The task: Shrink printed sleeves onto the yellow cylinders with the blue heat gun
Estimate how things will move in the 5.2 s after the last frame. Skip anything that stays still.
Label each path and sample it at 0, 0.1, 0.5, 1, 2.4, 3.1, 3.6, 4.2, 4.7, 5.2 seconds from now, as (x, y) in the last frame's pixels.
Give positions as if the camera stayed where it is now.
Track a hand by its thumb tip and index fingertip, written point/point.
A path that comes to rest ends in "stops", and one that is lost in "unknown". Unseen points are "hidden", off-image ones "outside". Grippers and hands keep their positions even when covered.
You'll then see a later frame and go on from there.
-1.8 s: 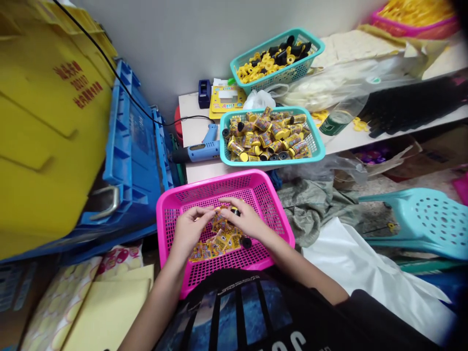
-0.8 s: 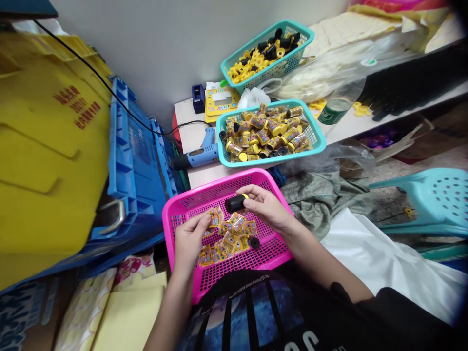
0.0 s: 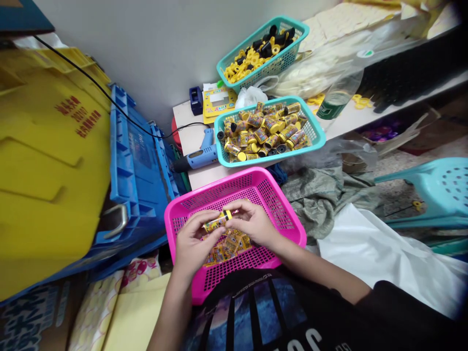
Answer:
black cylinder with yellow cap: (219, 220) (221, 224) (222, 224) (221, 232) hidden hidden hidden hidden hidden hidden
printed yellow sleeve: (214, 224) (216, 227) (217, 226) (217, 233) hidden hidden hidden hidden hidden hidden
black cylinder with yellow cap: hidden hidden hidden hidden (244, 239) (224, 223) (221, 214) (213, 217) (199, 230) (200, 232)
printed yellow sleeve: hidden hidden hidden hidden (229, 219) (218, 224) (208, 218) (207, 223) (204, 229) (207, 229)
left hand: (223, 228)/(219, 215) (225, 230)/(220, 217) (227, 229)/(221, 216) (231, 237)/(225, 223) (226, 219)/(229, 219) (223, 226)/(216, 207) (203, 218)/(204, 217) (201, 219)/(205, 216) (214, 232)/(209, 219) (215, 233)/(214, 221)
right hand: (227, 222)/(225, 210) (228, 219)/(223, 210) (228, 214)/(216, 213) (233, 224)/(221, 221) (250, 246)/(242, 240) (222, 225)/(226, 221) (226, 204)/(221, 202) (224, 215)/(226, 205) (219, 225)/(217, 213) (220, 219)/(212, 215)

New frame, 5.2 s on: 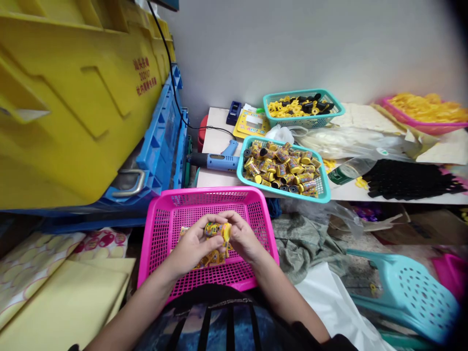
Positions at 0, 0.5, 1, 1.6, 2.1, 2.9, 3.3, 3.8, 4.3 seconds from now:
pink plastic basket: (208, 239) (208, 239) (208, 239) (220, 241) (237, 241) (243, 226) (240, 234) (218, 237) (223, 236)
black cylinder with yellow cap: (219, 231) (242, 205) (282, 154) hidden hidden hidden hidden hidden hidden
printed yellow sleeve: (214, 230) (239, 203) (280, 154) hidden hidden hidden hidden hidden hidden
pile of printed yellow sleeves: (211, 256) (211, 256) (211, 256) (211, 256) (221, 255) (223, 243) (233, 246) (216, 246) outside
left hand: (226, 238)/(223, 225) (223, 224)/(218, 204) (164, 226)/(166, 217) (174, 244)/(175, 233) (186, 241)/(188, 230) (198, 228)/(199, 224) (198, 223)/(197, 218) (227, 259)/(241, 253) (237, 223)/(240, 227)
right hand: (233, 227)/(219, 218) (241, 211)/(243, 196) (285, 154)/(284, 150) (279, 226)/(285, 214) (219, 250)/(225, 226) (231, 247)/(227, 241) (284, 234)/(286, 222) (274, 250)/(277, 242) (285, 250)/(284, 240)

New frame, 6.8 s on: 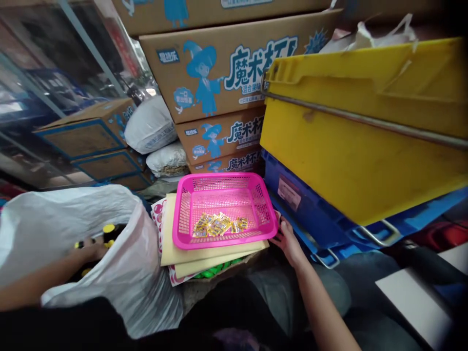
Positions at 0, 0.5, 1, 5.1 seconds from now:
handful of black cylinders with yellow caps: hidden hidden (81, 207) (241, 203)
right hand: (282, 220)/(277, 213) (268, 226)/(266, 218) (268, 229)/(266, 220) (295, 265)/(288, 247)

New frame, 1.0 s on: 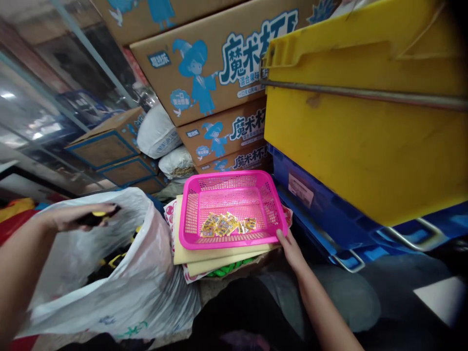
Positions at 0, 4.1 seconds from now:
handful of black cylinders with yellow caps: (97, 216) (248, 202)
left hand: (136, 207)/(147, 200) (211, 189)/(214, 175)
right hand: (277, 229)/(276, 219) (308, 269)/(301, 248)

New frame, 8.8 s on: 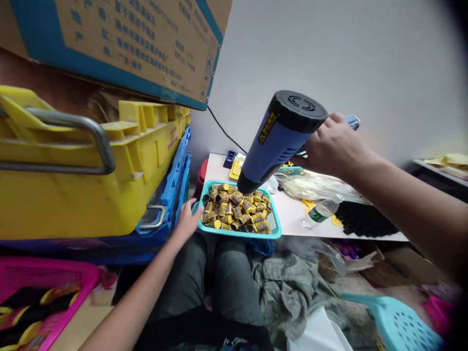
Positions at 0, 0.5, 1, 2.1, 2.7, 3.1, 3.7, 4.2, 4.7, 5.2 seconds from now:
teal basket of sleeved cylinders: (238, 210) (232, 213) stops
blue heat gun: (278, 139) (286, 137) hidden (271, 172) (278, 168) (274, 156) (257, 159) (255, 156) (237, 152) (228, 155)
left hand: (205, 201)/(200, 199) (199, 226)/(196, 225) (189, 282)/(193, 279) (185, 292)/(193, 289) (187, 290)/(195, 287) (197, 265)/(204, 264) (194, 249)/(197, 252) (200, 252)/(204, 252) stops
right hand: (290, 153)/(302, 138) (291, 155)/(315, 135) unknown

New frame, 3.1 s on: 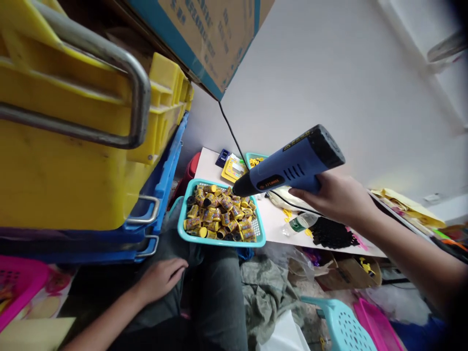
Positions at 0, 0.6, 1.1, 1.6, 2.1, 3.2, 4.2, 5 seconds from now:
blue heat gun: (289, 166) (268, 164) (268, 162) (252, 154) (241, 155) (228, 152) (234, 159) (281, 194)
left hand: (181, 268)/(189, 268) (178, 249)/(181, 253) (185, 254)/(189, 254) (185, 254)/(187, 256) stops
right hand: (292, 189)/(312, 189) (275, 184)/(285, 178) (277, 182)/(287, 172) (265, 175)/(274, 163) (257, 173)/(264, 162) (244, 169)/(253, 157) (245, 177)/(257, 166) (285, 209)/(290, 206)

